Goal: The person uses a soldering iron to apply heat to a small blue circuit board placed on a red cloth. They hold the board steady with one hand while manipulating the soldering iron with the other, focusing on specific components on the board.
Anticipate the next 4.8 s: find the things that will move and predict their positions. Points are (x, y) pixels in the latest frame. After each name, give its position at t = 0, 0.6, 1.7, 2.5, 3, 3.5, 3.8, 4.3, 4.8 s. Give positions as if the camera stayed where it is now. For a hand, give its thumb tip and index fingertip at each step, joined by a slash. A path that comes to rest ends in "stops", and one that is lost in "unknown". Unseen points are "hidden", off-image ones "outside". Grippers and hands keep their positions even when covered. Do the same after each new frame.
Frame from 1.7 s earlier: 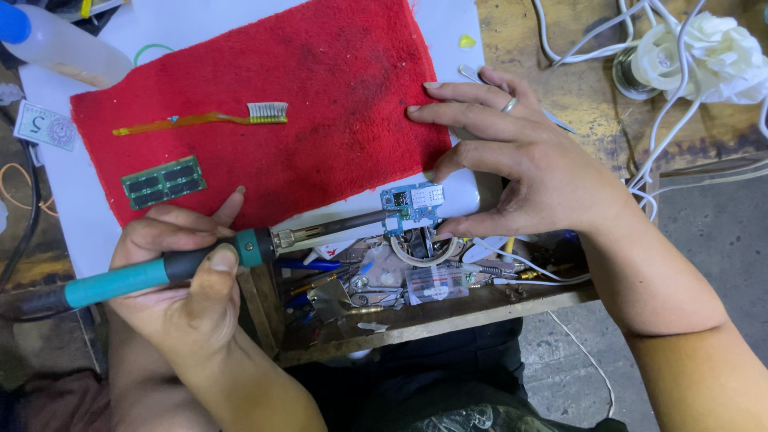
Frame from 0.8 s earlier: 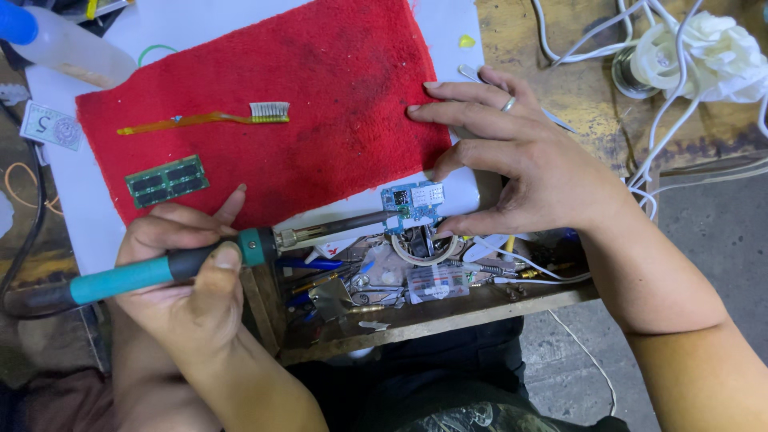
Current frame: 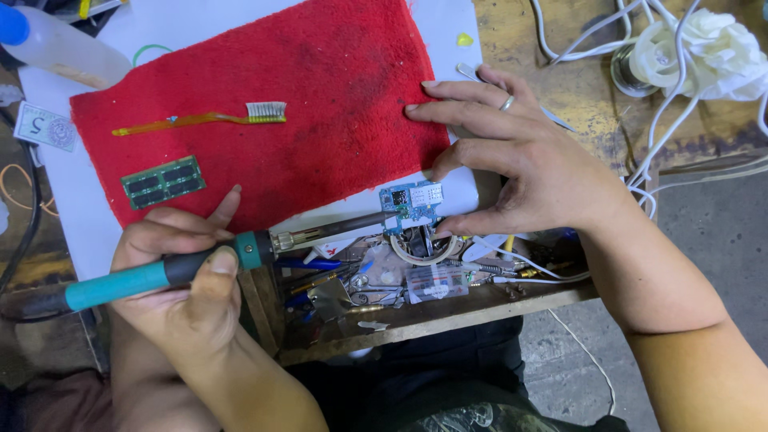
soldering iron with teal and black handle: (247, 251) (251, 253) (247, 248) (253, 249) (253, 249) (255, 249) (259, 248) (256, 250) (266, 245)
left hand: (224, 251)/(197, 245) (226, 250)/(203, 247) (223, 246)/(201, 246) (225, 249)/(201, 246) (228, 249)/(205, 245) (234, 244)/(210, 243) (234, 244)/(209, 243) (232, 245)/(208, 244) (246, 237)/(226, 242)

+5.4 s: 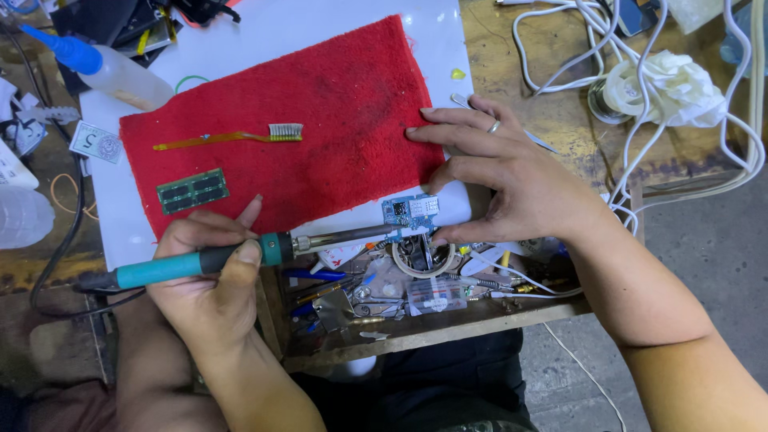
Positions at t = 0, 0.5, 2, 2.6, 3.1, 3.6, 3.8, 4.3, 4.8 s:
soldering iron with teal and black handle: (270, 250) (267, 247) (266, 245) (266, 246) (280, 235) (265, 241) stops
left hand: (250, 240)/(233, 244) (248, 238)/(230, 243) (244, 236)/(225, 240) (245, 234)/(226, 241) (257, 224)/(239, 222) (251, 229)/(233, 232) (251, 234)/(232, 240) stops

